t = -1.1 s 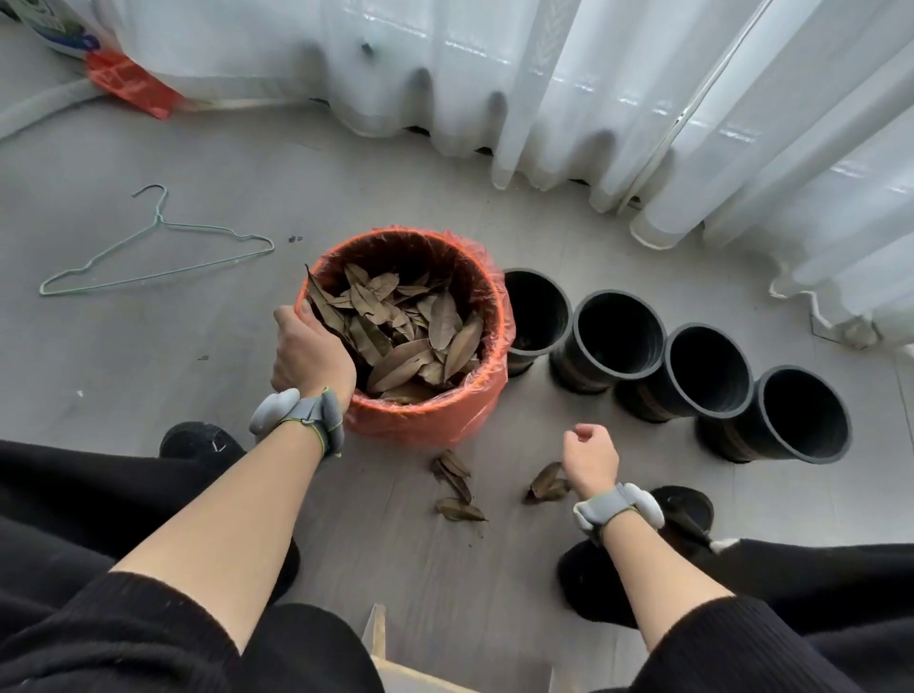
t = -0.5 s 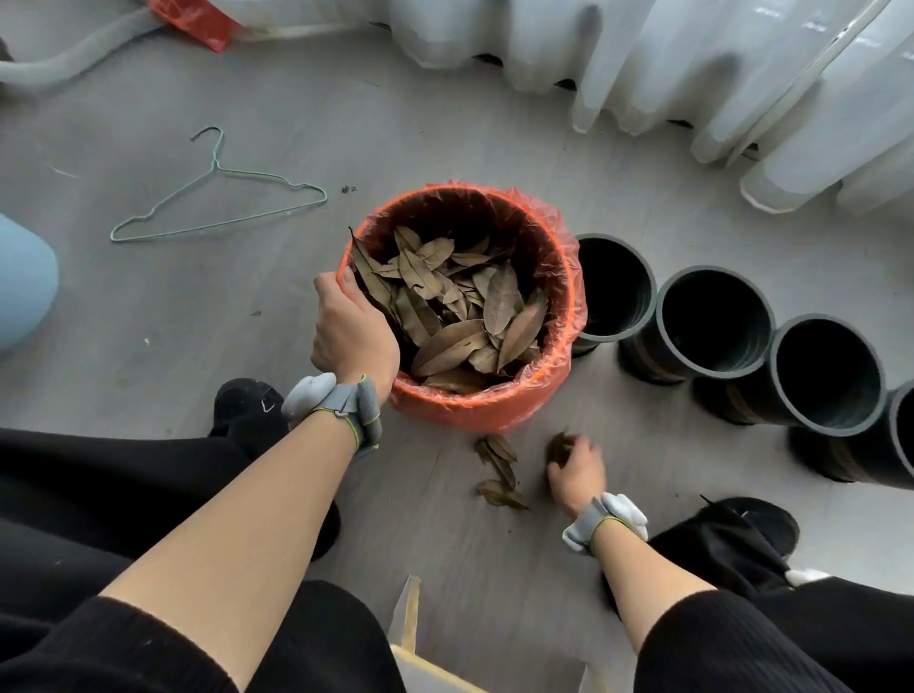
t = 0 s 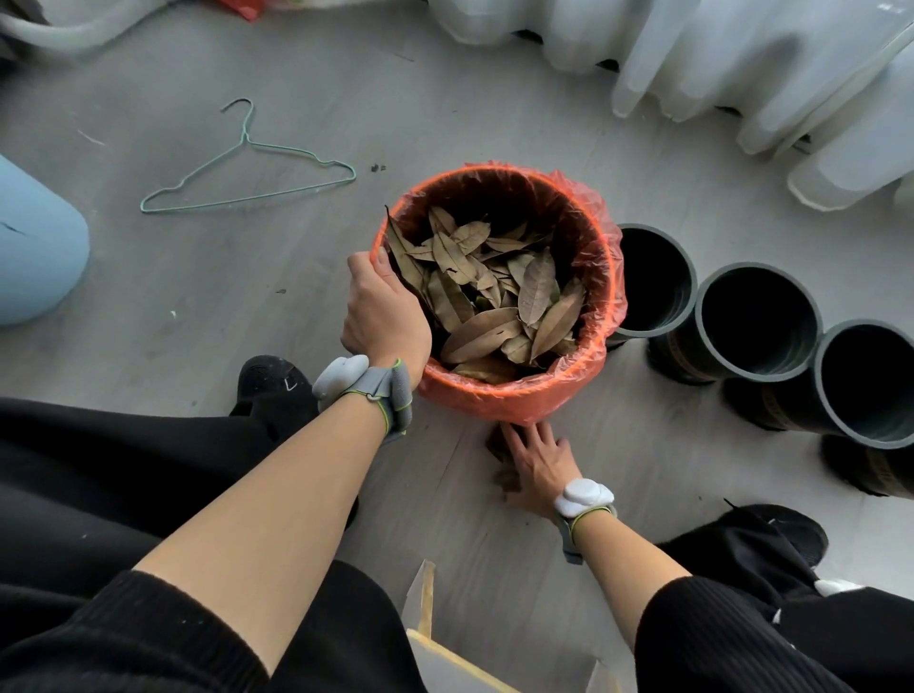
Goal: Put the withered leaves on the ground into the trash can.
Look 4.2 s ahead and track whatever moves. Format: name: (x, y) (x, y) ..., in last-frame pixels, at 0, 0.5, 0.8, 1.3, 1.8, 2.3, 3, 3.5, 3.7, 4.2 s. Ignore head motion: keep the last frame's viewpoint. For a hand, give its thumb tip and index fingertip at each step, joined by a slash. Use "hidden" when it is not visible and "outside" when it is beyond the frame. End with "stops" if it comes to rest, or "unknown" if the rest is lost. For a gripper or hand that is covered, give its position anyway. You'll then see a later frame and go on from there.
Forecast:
bunch of withered brown leaves: (500, 446) (501, 446) (545, 468) (630, 469) (546, 276) (508, 259) (508, 259) (508, 259) (508, 259) hidden
small bunch of withered brown leaves: (535, 473) (535, 473) (535, 473) (535, 473) (535, 473) (535, 473) (497, 434) (606, 432) (748, 404) hidden
left hand: (370, 254)/(372, 271) (369, 253)/(373, 272) (365, 255)/(365, 273) (368, 262)/(365, 278) (376, 257)/(377, 274) (373, 250)/(375, 269) (371, 255)/(375, 272) (364, 257)/(367, 275) (373, 255)/(374, 278) (339, 251)/(340, 260)
right hand: (507, 493)/(507, 423) (522, 459)/(514, 447) (540, 472)/(544, 461) (629, 434)/(631, 426) (542, 242)/(563, 216) (607, 430)/(615, 412) (497, 436)/(511, 413) (586, 418)/(590, 418) (664, 328)/(672, 332) (609, 282)/(602, 281)

